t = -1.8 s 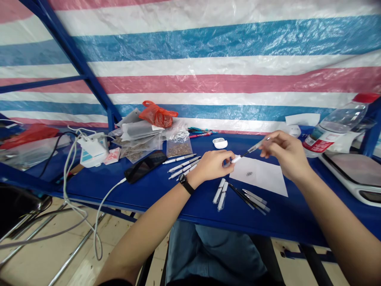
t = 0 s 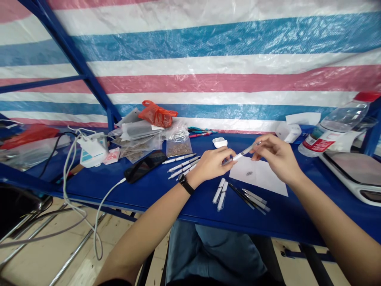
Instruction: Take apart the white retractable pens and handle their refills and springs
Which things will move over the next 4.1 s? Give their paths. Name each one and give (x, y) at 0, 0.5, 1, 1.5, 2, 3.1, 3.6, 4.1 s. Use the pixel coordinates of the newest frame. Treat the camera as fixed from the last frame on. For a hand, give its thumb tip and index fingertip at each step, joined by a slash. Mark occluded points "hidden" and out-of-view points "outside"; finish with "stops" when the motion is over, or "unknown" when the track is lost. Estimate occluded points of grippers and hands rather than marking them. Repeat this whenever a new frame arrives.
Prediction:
white pen barrel: (236, 157) (236, 156) (235, 156) (235, 157) (236, 158) (236, 154) (239, 153) (205, 169)
grey pen grip section: (248, 149) (248, 150) (246, 151) (247, 152) (248, 154) (250, 151) (251, 150) (214, 165)
left hand: (234, 162)/(233, 159) (233, 160)/(233, 158) (232, 160)/(232, 157) (232, 160)/(232, 158) (233, 160)/(232, 157) (239, 156)/(239, 152) (238, 156)/(235, 155) (203, 171)/(199, 174)
right hand: (248, 146)/(254, 147) (248, 143)/(252, 150) (248, 145)/(251, 149) (247, 145)/(254, 155) (245, 144)/(258, 163) (248, 138)/(258, 162) (248, 137)/(261, 162) (248, 194)/(253, 195)

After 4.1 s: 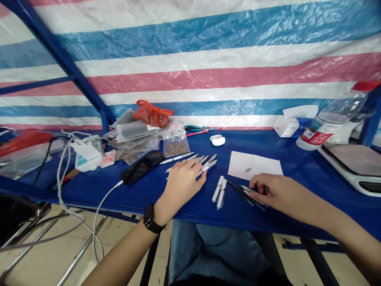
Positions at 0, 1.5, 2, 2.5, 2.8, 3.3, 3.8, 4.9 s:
white pen barrel: (218, 189) (222, 178) (244, 153) (236, 156) (237, 157) (232, 152) (226, 149) (241, 160)
grey pen grip section: (250, 191) hidden (286, 116) (284, 134) (279, 133) (266, 150) (257, 161) (283, 130)
black pen refill: (240, 193) (229, 184) (263, 133) (263, 142) (260, 143) (243, 142) (239, 141) (251, 153)
small metal spring: hidden hidden (249, 168) (249, 168) (249, 168) (249, 168) (248, 167) (260, 146)
left hand: (201, 170)/(198, 174) (218, 186)/(218, 186) (243, 156)/(235, 160) (238, 156)/(230, 160) (240, 158)/(230, 161) (233, 152)/(225, 160) (227, 149)/(222, 157) (247, 162)/(233, 169)
right hand: (248, 191)/(252, 192) (230, 184)/(232, 187) (272, 125)/(281, 131) (271, 137)/(269, 141) (265, 138)/(266, 143) (266, 133)/(263, 145) (246, 168)/(248, 171) (269, 131)/(267, 138)

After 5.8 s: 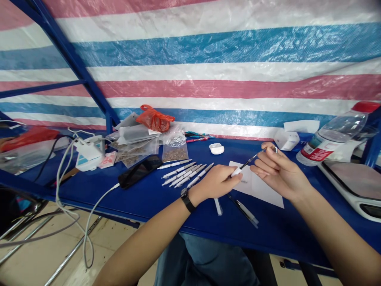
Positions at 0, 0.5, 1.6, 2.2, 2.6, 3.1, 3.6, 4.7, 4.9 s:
grey pen grip section: (275, 149) (267, 153) (270, 154) (245, 166) (245, 161) (245, 163) (242, 162) stops
left hand: (241, 174)/(230, 184) (241, 174)/(230, 184) (240, 176)/(227, 182) (238, 176)/(231, 182) (235, 171)/(230, 176) stops
right hand: (264, 147)/(263, 150) (254, 152)/(252, 156) (278, 137)/(266, 154) (248, 152)/(232, 162) (247, 151)/(238, 152) (246, 151)/(256, 172) (241, 155)/(245, 164) (245, 153)/(248, 168) (240, 155)/(254, 174)

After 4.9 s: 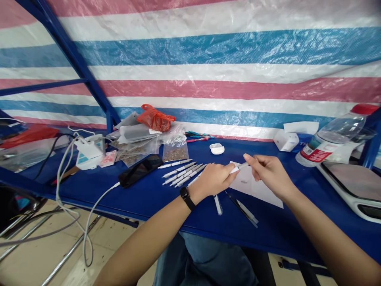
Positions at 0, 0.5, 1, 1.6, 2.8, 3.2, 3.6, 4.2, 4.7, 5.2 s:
white pen barrel: (234, 169) (236, 170) (215, 163) (189, 186) stops
grey pen grip section: (243, 165) (243, 166) (222, 157) (208, 181) (208, 181) (208, 181) (208, 181) hidden hidden hidden
white pen barrel: (218, 205) (218, 205) (218, 205) (219, 196) (232, 173) (235, 178) (234, 178) (236, 172) (227, 176) (228, 176)
grey pen grip section: (248, 212) (248, 212) (248, 212) (241, 205) (257, 164) (253, 169) (259, 168) (256, 165) (263, 148) (271, 152)
black pen refill: (242, 210) (242, 210) (242, 210) (232, 199) (257, 151) (251, 154) (252, 159) (243, 165) (240, 163) (240, 164)
left hand: (235, 172)/(230, 174) (236, 174)/(230, 173) (214, 165)/(208, 168) (216, 189)/(206, 191) (238, 183)/(236, 177) (239, 188)/(240, 188) (238, 186)/(240, 188) (241, 180)/(239, 185) (239, 165)/(229, 187) (241, 165)/(227, 185)
right hand: (241, 155)/(255, 174) (241, 155)/(258, 174) (233, 196)/(247, 195) (242, 211)/(247, 210) (247, 159)/(255, 159) (241, 163)/(251, 164) (242, 165)/(250, 168) (240, 168)/(241, 161) (260, 147)/(259, 145) (254, 157)/(255, 159)

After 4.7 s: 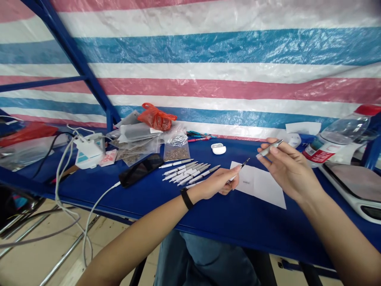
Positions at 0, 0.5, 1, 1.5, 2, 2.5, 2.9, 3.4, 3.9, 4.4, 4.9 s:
grey pen grip section: (269, 149) (276, 152) (253, 175) (258, 170) (278, 160) (282, 160) (281, 160) (277, 166) (272, 166) (262, 161) (274, 156)
black pen refill: (244, 164) (245, 164) (246, 164) (246, 165) (249, 164) (252, 167) (251, 166) (246, 168) (247, 166) (248, 163) (252, 166)
small metal spring: (246, 181) (246, 181) (247, 181) (246, 171) (255, 160) (257, 164) (256, 164) (254, 163) (253, 162) (252, 161) (256, 163)
right hand: (266, 148)/(264, 146) (259, 157)/(260, 160) (246, 180)/(247, 182) (243, 174)/(245, 177) (255, 155)/(257, 161) (261, 153)/(255, 150) (259, 155)/(256, 157) (248, 162)/(251, 162) (244, 165)/(247, 165) (254, 153)/(243, 153) (277, 144)/(265, 155)

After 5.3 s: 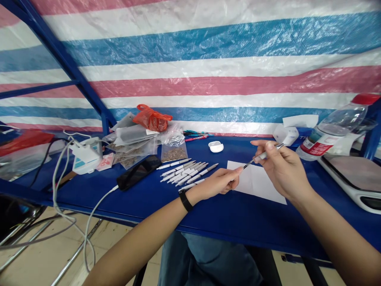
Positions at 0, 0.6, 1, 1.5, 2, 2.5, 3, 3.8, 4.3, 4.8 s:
white pen barrel: (232, 179) (233, 180) hidden hidden hidden (233, 174) (234, 174) (234, 171) (234, 171) (236, 173)
grey pen grip section: (268, 153) (270, 153) (270, 152) (267, 154) (260, 158) (241, 168) (241, 167) (239, 162) (241, 164) (243, 168)
left hand: (246, 168)/(232, 188) (245, 168)/(231, 188) (245, 168)/(232, 188) (248, 170)/(232, 188) (248, 170)/(232, 189) (245, 178)/(235, 187) (249, 177)/(236, 186) (249, 173)/(233, 184) (250, 175)/(234, 184) (248, 176)/(235, 186)
right hand: (267, 144)/(259, 157) (263, 146)/(256, 156) (263, 146)/(257, 156) (264, 141)/(254, 150) (255, 148)/(251, 159) (235, 162)/(227, 176) (240, 158)/(236, 151) (240, 160)/(238, 147) (236, 161)/(244, 165) (237, 162)/(246, 170)

